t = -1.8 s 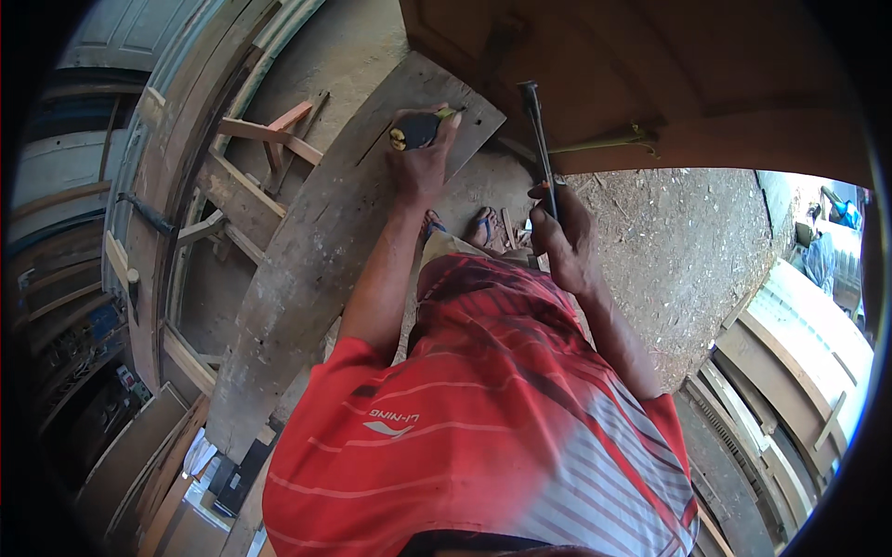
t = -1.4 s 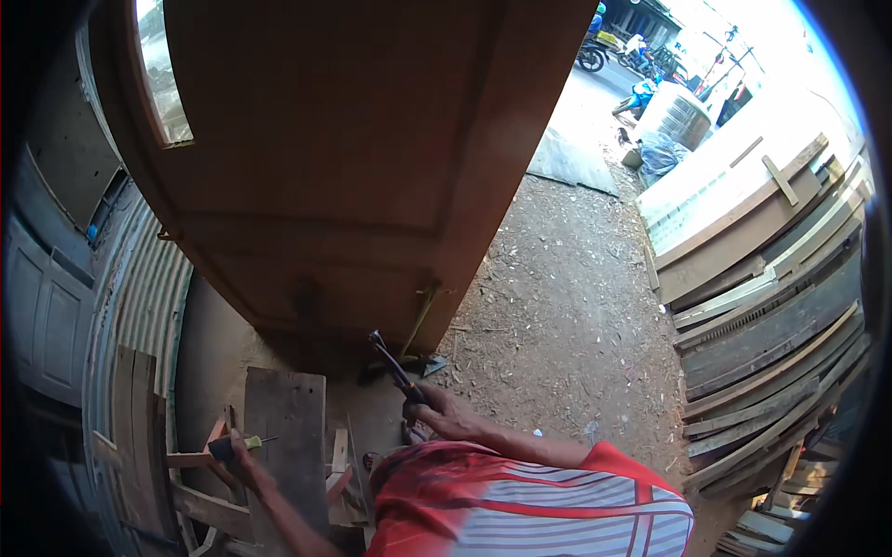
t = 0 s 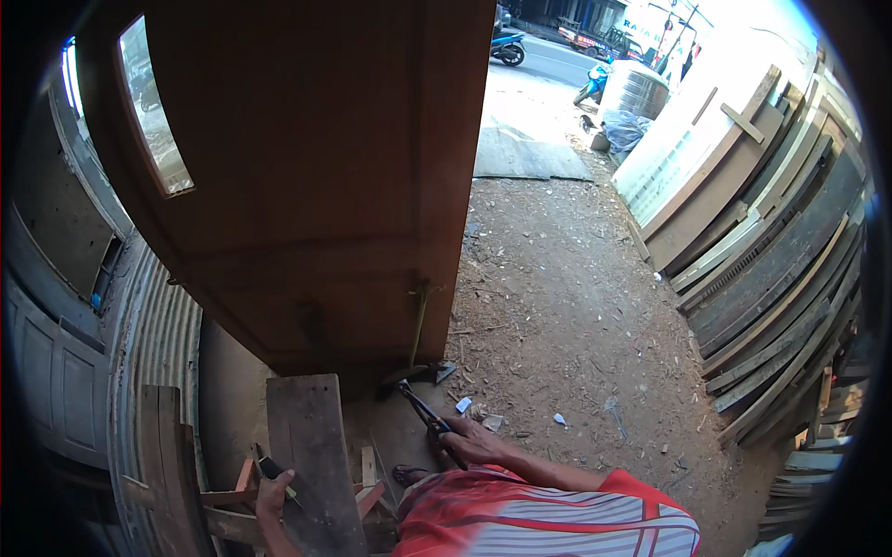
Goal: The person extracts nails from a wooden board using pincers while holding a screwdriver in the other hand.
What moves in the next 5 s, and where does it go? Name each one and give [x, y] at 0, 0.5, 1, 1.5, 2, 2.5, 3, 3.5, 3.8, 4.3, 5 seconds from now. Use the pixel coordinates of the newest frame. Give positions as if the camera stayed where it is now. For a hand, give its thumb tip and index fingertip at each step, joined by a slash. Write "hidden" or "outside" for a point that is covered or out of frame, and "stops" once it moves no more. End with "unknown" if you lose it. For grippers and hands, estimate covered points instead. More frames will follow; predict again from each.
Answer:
long metal pincers: [429, 416] [452, 398] [491, 384] [460, 398] [379, 404] [387, 386] [367, 376] [368, 376] [372, 374] [394, 381] [384, 380]
black and yellow screwdriver: [275, 473] [266, 473] [262, 471] [269, 465] [288, 476] [307, 483] [316, 482] stops
wide weathered wooden board: [315, 473] [315, 473] [315, 473] [317, 491] [308, 494] [315, 494] [315, 490] [321, 491] stops
left hand: [290, 472]/[288, 477] [282, 472]/[279, 473] [276, 468]/[274, 474] [294, 470]/[283, 464] [307, 480]/[278, 479] [318, 488]/[286, 480] [324, 492]/[290, 479] stops
right hand: [444, 438]/[437, 434] [464, 418]/[454, 412] [502, 399]/[489, 393] [475, 411]/[461, 408] [398, 410]/[390, 405] [402, 389]/[400, 385] [397, 381]/[385, 371] [401, 379]/[381, 369] [403, 375]/[384, 366] [414, 383]/[407, 379] [402, 382]/[392, 374]

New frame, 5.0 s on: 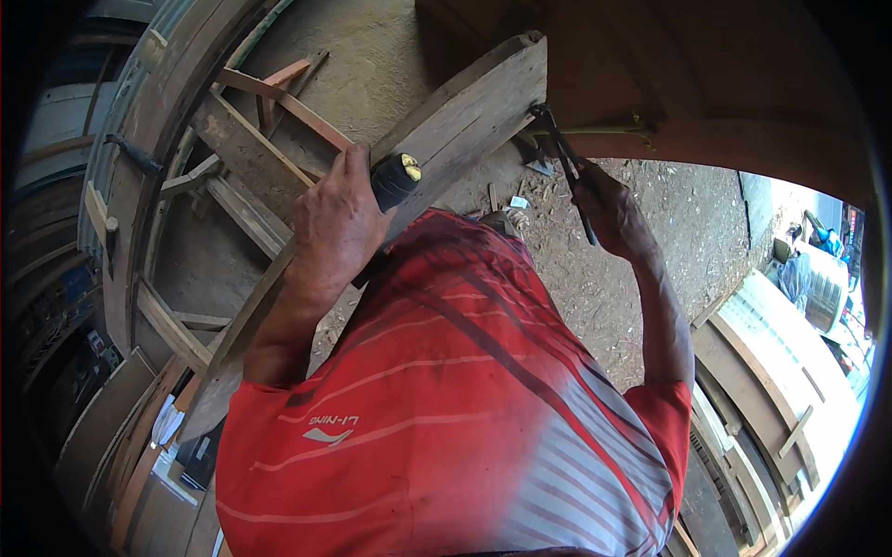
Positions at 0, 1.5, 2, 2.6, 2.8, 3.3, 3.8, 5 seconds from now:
long metal pincers: [566, 162] [558, 169] [566, 166] [586, 145] [560, 186] [549, 228] [543, 260] [439, 246]
black and yellow screwdriver: [394, 181] [392, 182] [391, 190] [349, 139] [336, 129] [341, 120] [265, 222] [295, 181]
wide weathered wooden board: [399, 206] [400, 208] [402, 208] [361, 194] [378, 180] [382, 150] [317, 226] [299, 238]
left hand: [385, 198]/[365, 151] [383, 201]/[363, 151] [383, 204]/[363, 155] [370, 161]/[340, 124] [362, 155]/[350, 125] [358, 136]/[339, 102] [291, 211]/[274, 215] [316, 185]/[319, 173]
right hand: [581, 188]/[576, 166] [584, 188]/[567, 176] [594, 172]/[571, 171] [602, 165]/[582, 165] [570, 204]/[556, 201] [551, 253]/[545, 248] [544, 282]/[539, 282] [434, 268]/[432, 261]

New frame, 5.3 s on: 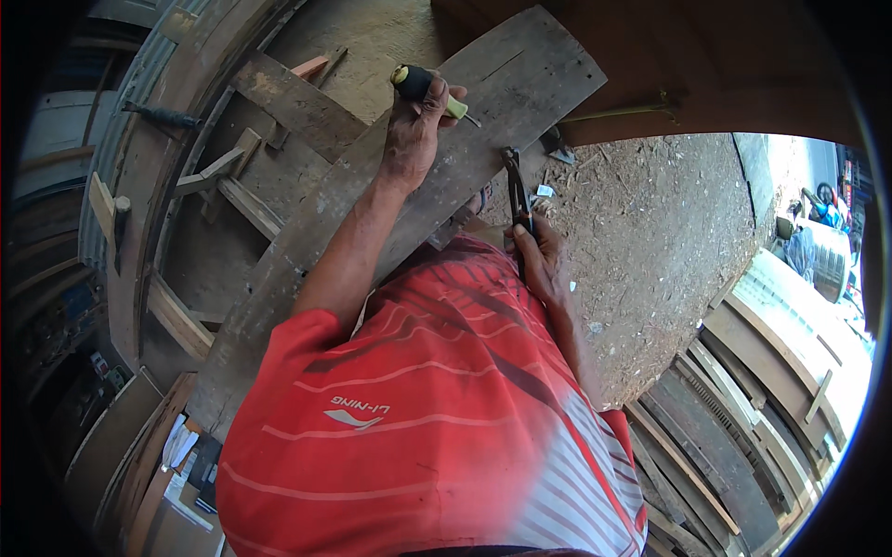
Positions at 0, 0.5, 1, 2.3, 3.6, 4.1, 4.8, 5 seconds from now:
long metal pincers: [519, 198] [546, 186] [536, 81] [435, 95] [555, 93] [562, 178] [531, 189] [535, 195]
black and yellow screwdriver: [425, 91] [437, 106] [443, 109] [462, 109] [443, 112] [348, 104] [394, 103] [404, 107]
wide weathered wooden board: [348, 202] [348, 202] [348, 202] [348, 202] [348, 202] [393, 180] [386, 185] [398, 178]
left hand: [441, 86]/[441, 82] [464, 111]/[458, 103] [475, 111]/[467, 105] [493, 116]/[471, 107] [469, 120]/[465, 106] [374, 111]/[361, 119] [410, 134]/[394, 93] [412, 139]/[391, 95]
right hand: [520, 229]/[514, 229] [547, 211]/[538, 214] [565, 150]/[555, 93] [518, 102]/[441, 71] [568, 154]/[578, 114] [573, 214]/[560, 183] [542, 227]/[534, 194] [549, 233]/[540, 201]

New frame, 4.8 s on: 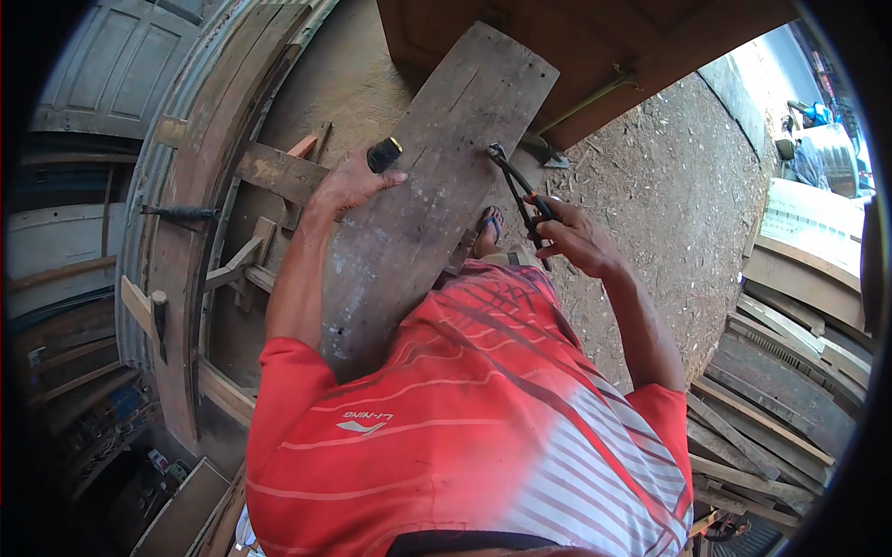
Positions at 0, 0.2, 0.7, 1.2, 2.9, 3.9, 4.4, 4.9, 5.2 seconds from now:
long metal pincers: [523, 195] [528, 199] [521, 176] [525, 171] [525, 202] [509, 187] [505, 176] [508, 181] [511, 171]
black and yellow screwdriver: [383, 155] [391, 156] [415, 168] [423, 172] [378, 154] [431, 178] stops
left hand: [404, 178]/[382, 147] [405, 181]/[378, 148] [408, 185]/[381, 156] [392, 173]/[386, 160] [390, 166]/[369, 151] [408, 187]/[394, 163] [412, 187]/[396, 161] [397, 178]/[392, 166] [401, 179]/[394, 167]
right hand: [542, 225]/[528, 199] [549, 228]/[535, 203] [550, 205]/[536, 183] [554, 193]/[538, 176] [534, 229]/[527, 217] [532, 218]/[524, 188] [533, 209]/[527, 177] [535, 217]/[530, 192] [537, 203]/[531, 174]

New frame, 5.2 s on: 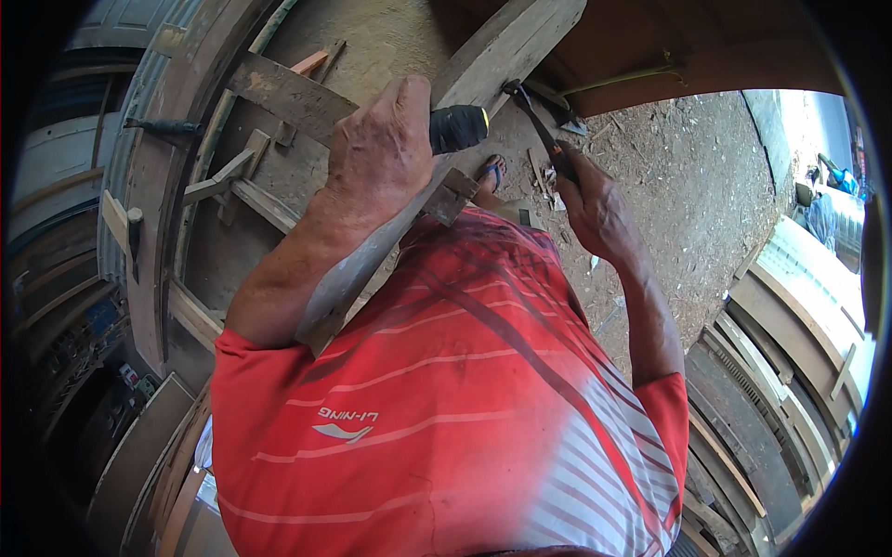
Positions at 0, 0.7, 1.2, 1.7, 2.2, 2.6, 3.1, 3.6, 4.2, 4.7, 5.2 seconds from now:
long metal pincers: [545, 136] [548, 124] [552, 130] [561, 149] [564, 168] [534, 155] [501, 145] [518, 138] [510, 138] [469, 132] [442, 217]
black and yellow screwdriver: [457, 128] [463, 127] [454, 128] [381, 77] [352, 60] [402, 69] [388, 93] [402, 85] [428, 97] [447, 95] [446, 106]
wide weathered wooden board: [422, 188] [427, 191] [431, 177] [391, 161] [386, 155] [363, 154] stops
left hand: [421, 121]/[417, 107] [429, 124]/[421, 101] [417, 119]/[414, 103] [389, 96]/[369, 73] [393, 60]/[374, 59] [413, 68]/[415, 62] [415, 97]/[408, 74] [440, 81]/[419, 71] [452, 93]/[442, 75] [467, 97]/[462, 84] [466, 97]/[459, 82]
right hand: [566, 178]/[565, 145] [575, 174]/[573, 133] [575, 168]/[577, 160] [574, 182]/[569, 175] [570, 201]/[566, 196] [538, 197]/[537, 187] [507, 180]/[508, 176] [520, 180]/[517, 182] [519, 182]/[523, 167] [495, 184]/[507, 152] [481, 195]/[499, 165]

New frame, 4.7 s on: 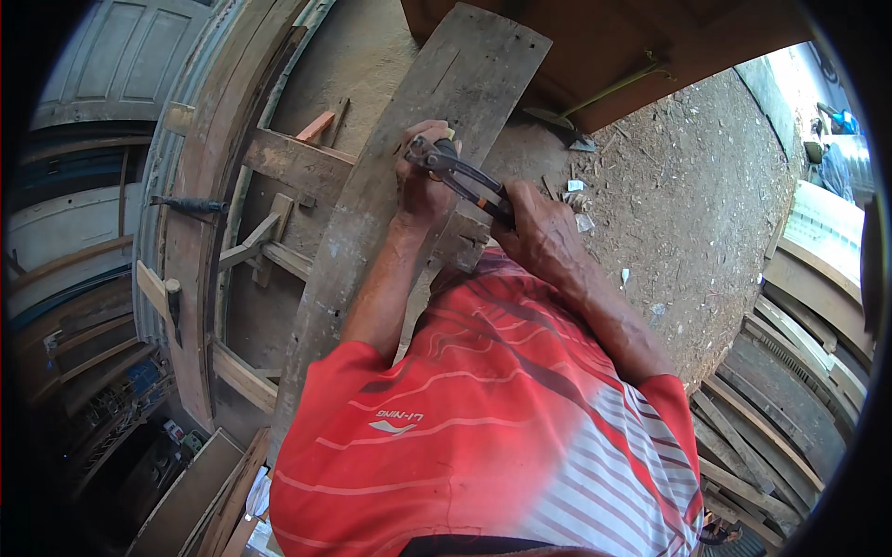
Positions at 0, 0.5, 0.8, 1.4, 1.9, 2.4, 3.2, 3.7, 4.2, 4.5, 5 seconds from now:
long metal pincers: [467, 181] [453, 264] [452, 267] [542, 187] [538, 185] [525, 189] [561, 183] [562, 172] [561, 168] [563, 208] [565, 198]
black and yellow screwdriver: [442, 149] [444, 159] [447, 164] [431, 158] [342, 126] [398, 108] [479, 129] [496, 133] [504, 135] [498, 136] [495, 146]
wide weathered wooden board: [376, 209] [376, 209] [376, 209] [376, 209] [400, 210] [408, 218] [443, 245] [447, 264] [448, 262] stops
left hand: [461, 147]/[452, 137] [461, 147]/[450, 134] [462, 150]/[452, 135] [452, 141]/[441, 130] [369, 121]/[361, 120] [421, 138]/[388, 124] [462, 168]/[432, 108] [476, 172]/[444, 111] [485, 176]/[448, 113] [481, 175]/[445, 112] [473, 184]/[444, 116]
right hand: [499, 225]/[504, 193] [487, 238]/[496, 208] [486, 243]/[495, 217] [543, 210]/[537, 222] [547, 216]/[539, 199] [537, 215]/[529, 192] [588, 200]/[571, 186] [592, 208]/[581, 172] [596, 205]/[594, 188] [586, 219]/[574, 213] [595, 199]/[570, 205]

